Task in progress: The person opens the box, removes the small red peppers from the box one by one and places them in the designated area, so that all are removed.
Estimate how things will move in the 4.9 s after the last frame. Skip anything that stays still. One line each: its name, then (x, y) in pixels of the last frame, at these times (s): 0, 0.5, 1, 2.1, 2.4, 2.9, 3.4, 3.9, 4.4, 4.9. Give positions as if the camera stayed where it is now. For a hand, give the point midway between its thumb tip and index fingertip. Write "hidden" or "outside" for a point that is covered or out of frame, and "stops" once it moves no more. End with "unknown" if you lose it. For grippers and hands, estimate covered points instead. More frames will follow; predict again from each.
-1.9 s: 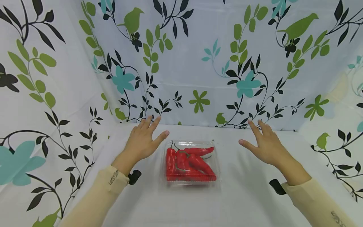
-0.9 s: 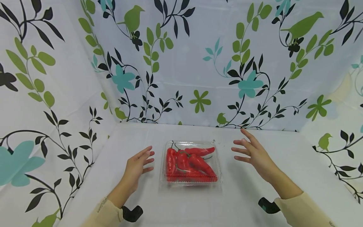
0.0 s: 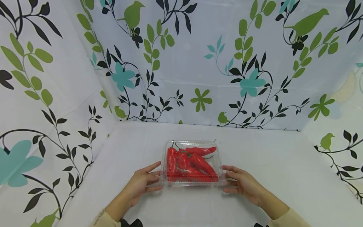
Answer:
right hand: (220, 168) (217, 169) (215, 167) (214, 170) stops

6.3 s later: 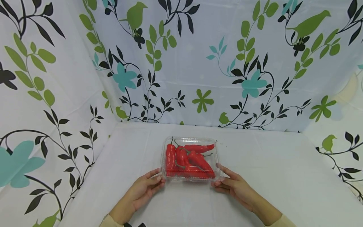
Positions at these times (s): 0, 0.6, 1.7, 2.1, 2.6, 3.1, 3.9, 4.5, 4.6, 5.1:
right hand: (215, 171) (214, 171) (217, 162) (211, 157) (202, 145) (210, 133) (203, 139) (195, 148) (194, 149) (192, 155)

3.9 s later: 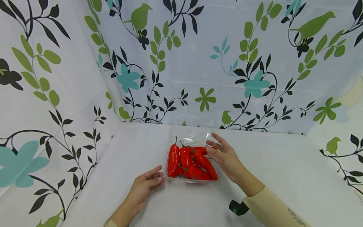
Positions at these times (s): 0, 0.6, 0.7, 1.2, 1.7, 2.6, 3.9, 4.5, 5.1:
small red pepper: (205, 163) (205, 163) (205, 163) (202, 161) (201, 161) (205, 157) (230, 147) (244, 150) (251, 154)
right hand: (207, 140) (198, 149) (197, 150) (195, 156) (194, 159) (199, 153) (227, 137) (241, 140) (247, 144)

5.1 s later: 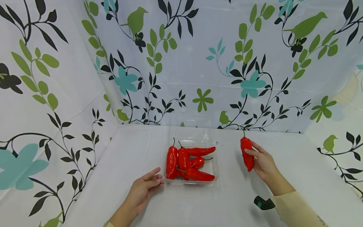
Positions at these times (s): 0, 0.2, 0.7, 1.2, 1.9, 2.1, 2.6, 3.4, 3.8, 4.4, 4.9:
small red pepper: (247, 153) (248, 154) (250, 156) (252, 156) (256, 158) (256, 158) (256, 159) (259, 160) stops
right hand: (245, 143) (245, 144) (247, 146) (248, 148) (250, 151) (251, 151) (253, 152) (247, 142) (229, 143) (221, 145) (208, 149)

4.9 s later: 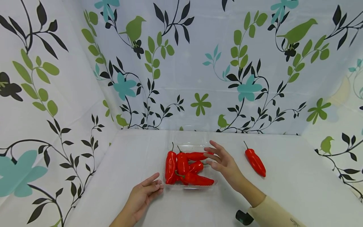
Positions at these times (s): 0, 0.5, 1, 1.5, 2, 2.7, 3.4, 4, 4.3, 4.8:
small red pepper: (197, 180) (197, 180) (197, 180) (197, 180) (194, 179) (195, 178) (199, 168) (206, 161) (208, 159) (216, 157)
right hand: (206, 152) (194, 161) (189, 166) (188, 172) (187, 177) (187, 175) (194, 159) (204, 148) (206, 146) (214, 144)

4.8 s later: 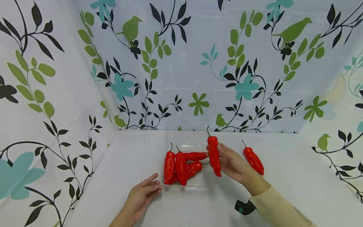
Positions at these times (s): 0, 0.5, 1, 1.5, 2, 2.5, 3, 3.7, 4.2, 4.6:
small red pepper: (214, 156) (224, 155) (237, 155) (252, 152) (261, 155) (268, 157) (268, 159) (266, 160) stops
right hand: (212, 143) (221, 143) (233, 143) (249, 140) unknown

